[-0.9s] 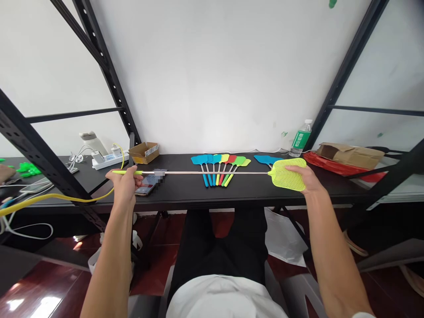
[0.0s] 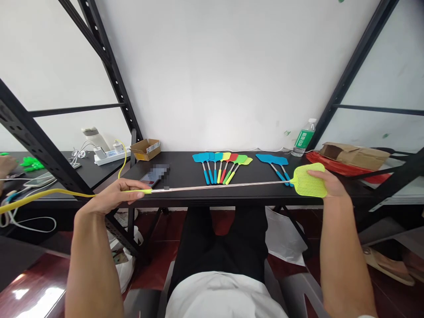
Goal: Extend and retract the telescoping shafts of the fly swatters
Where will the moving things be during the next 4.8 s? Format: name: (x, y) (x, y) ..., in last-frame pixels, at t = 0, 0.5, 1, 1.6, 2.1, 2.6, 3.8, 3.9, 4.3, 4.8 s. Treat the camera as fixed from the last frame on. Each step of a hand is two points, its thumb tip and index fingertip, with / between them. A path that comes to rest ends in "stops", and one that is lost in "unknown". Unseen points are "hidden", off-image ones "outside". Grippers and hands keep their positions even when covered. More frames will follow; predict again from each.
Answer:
left hand: (144, 196)/(148, 192) (150, 192)/(151, 190) (148, 191)/(150, 191) (151, 191)/(151, 190) (160, 189)/(161, 189) (163, 193)/(164, 194) (169, 188)/(169, 191) (169, 187)/(168, 192) (171, 187)/(170, 191) (182, 186)/(181, 190)
right hand: (306, 172)/(303, 169) (309, 172)/(306, 168) (307, 171)/(304, 168) (304, 170)/(301, 167) (291, 167)/(287, 165) (282, 167)/(279, 165) (281, 166)/(279, 164) (282, 166)/(280, 163) (276, 166)/(275, 165) (262, 167)/(260, 166)

